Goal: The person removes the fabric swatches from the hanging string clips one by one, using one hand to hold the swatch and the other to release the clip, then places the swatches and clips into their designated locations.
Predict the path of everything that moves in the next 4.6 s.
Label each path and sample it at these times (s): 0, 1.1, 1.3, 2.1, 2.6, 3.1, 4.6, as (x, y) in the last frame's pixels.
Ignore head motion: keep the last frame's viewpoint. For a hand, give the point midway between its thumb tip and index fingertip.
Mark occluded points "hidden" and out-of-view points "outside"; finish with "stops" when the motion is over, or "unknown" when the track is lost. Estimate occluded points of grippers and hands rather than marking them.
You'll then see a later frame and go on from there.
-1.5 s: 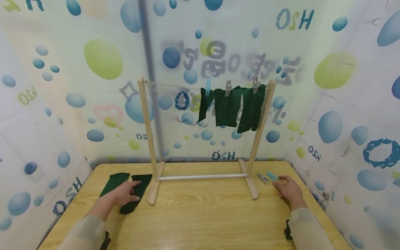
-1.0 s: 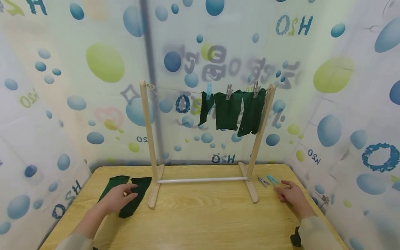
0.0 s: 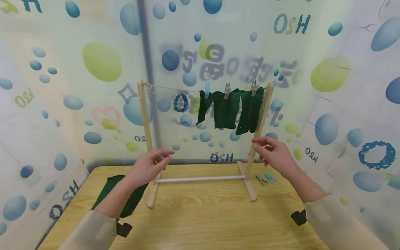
small narrow green fabric swatch: (204, 107) (204, 107) (204, 107) (203, 111) (204, 111) (202, 112) (169, 181)
light blue clothespin: (207, 90) (207, 90) (207, 90) (207, 90) (209, 93) (218, 89) (277, 166)
left hand: (170, 156) (196, 104) (198, 101) (200, 104) (199, 104) (195, 105) (164, 170)
right hand: (249, 144) (205, 86) (204, 83) (200, 87) (205, 91) (218, 87) (275, 163)

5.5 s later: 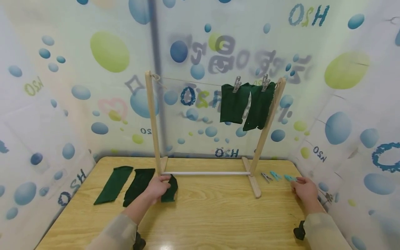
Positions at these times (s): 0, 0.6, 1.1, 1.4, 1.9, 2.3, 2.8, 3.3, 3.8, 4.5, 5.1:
small narrow green fabric swatch: (171, 189) (172, 189) (169, 197) (171, 198) (171, 199) (171, 198) (173, 198) (173, 198) (173, 198) (176, 203) (176, 203)
left hand: (167, 181) (170, 179) (168, 188) (164, 191) (167, 199) (167, 197) (166, 197) (166, 197) (167, 197) (176, 193) (184, 187)
right hand: (293, 180) (288, 181) (288, 180) (288, 180) (288, 180) (288, 180) (287, 180) (287, 179) (287, 180) (291, 180) (288, 165)

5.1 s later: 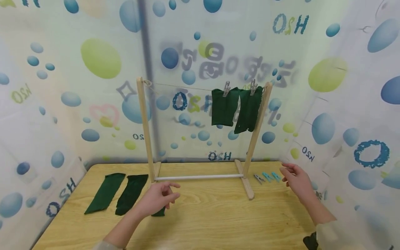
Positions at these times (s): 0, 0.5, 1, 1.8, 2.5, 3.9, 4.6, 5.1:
wide green fabric swatch: (224, 107) (224, 107) (224, 107) (223, 109) (222, 113) (216, 132) (192, 161) (186, 176)
gray clothespin: (226, 88) (226, 88) (226, 88) (226, 88) (227, 88) (251, 89) (271, 142) (276, 170)
left hand: (177, 191) (192, 167) (205, 132) (214, 102) (214, 107) (207, 117) (185, 146) (182, 162)
right hand: (278, 166) (261, 135) (241, 108) (225, 84) (223, 85) (254, 88) (274, 142) (277, 169)

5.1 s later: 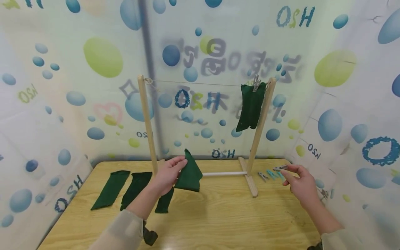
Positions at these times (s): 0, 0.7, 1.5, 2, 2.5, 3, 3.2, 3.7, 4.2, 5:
wide green fabric swatch: (189, 174) (189, 185) (191, 189) (195, 187) (192, 200) (191, 203) (192, 202) (189, 201) stops
gray clothespin: (281, 168) (283, 186) (276, 190) stops
left hand: (184, 160) (184, 173) (184, 176) (186, 178) (182, 193) (182, 200) (189, 204) (186, 206) (185, 208) (190, 207)
right hand: (281, 167) (284, 184) (279, 192) stops

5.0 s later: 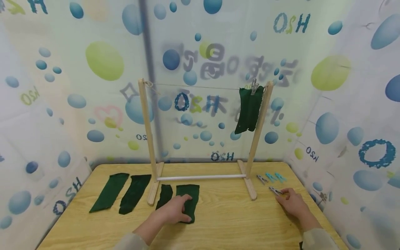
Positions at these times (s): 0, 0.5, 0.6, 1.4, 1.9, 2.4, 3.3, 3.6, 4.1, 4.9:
left hand: (189, 209) (189, 209) (189, 209) (189, 210) (193, 200) (206, 178) (237, 114) (242, 103) stops
right hand: (277, 195) (276, 194) (276, 194) (276, 194) (281, 194) (281, 165) (261, 92) (253, 81) (250, 82) (261, 80)

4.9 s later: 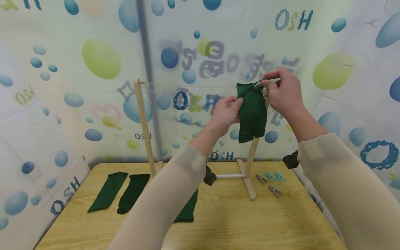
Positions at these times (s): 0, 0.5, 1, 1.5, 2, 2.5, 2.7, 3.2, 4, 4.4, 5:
long green fabric swatch: (252, 113) (244, 130) (227, 156) (218, 184) (216, 199) (222, 202) (217, 206) (213, 204) stops
gray clothespin: (261, 83) (275, 88) (280, 129) (284, 167) (290, 188) (295, 190) (292, 191) (287, 192) stops
left hand: (241, 100) (234, 109) (217, 135) (212, 164) (211, 178) (211, 182) (207, 188) (203, 186) (215, 210) stops
right hand: (261, 79) (276, 87) (281, 129) (283, 167) (289, 186) (295, 189) (294, 191) (290, 196) stops

